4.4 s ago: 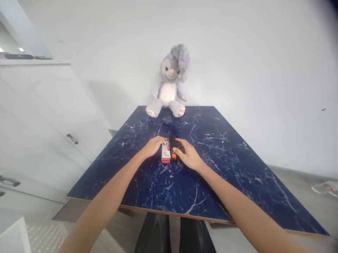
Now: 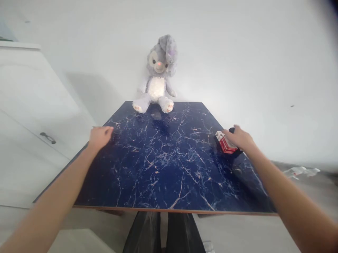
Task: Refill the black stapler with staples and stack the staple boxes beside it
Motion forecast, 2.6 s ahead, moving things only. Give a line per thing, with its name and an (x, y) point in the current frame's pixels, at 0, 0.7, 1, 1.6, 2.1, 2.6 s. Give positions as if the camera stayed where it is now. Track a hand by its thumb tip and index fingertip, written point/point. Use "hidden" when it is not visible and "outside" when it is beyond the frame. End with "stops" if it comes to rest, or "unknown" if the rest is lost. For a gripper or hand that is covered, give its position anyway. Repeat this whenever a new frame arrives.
black stapler with orange tip: (236, 141) (176, 135) (142, 134) (134, 132) stops
stack of red and white staple boxes: (226, 143) (169, 135) (135, 135) (123, 133) stops
right hand: (220, 130)/(229, 124) (170, 132)/(173, 129) (136, 130)/(140, 129) (138, 124)/(136, 122) (137, 123)/(133, 123) (152, 120)/(148, 122)

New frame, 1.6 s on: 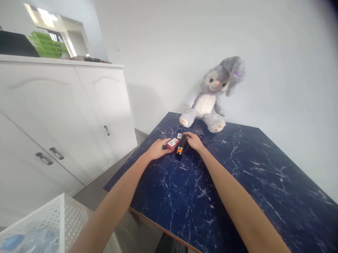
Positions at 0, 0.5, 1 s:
right hand: (186, 138)/(183, 135) (187, 137)/(181, 135) (207, 139)/(199, 139)

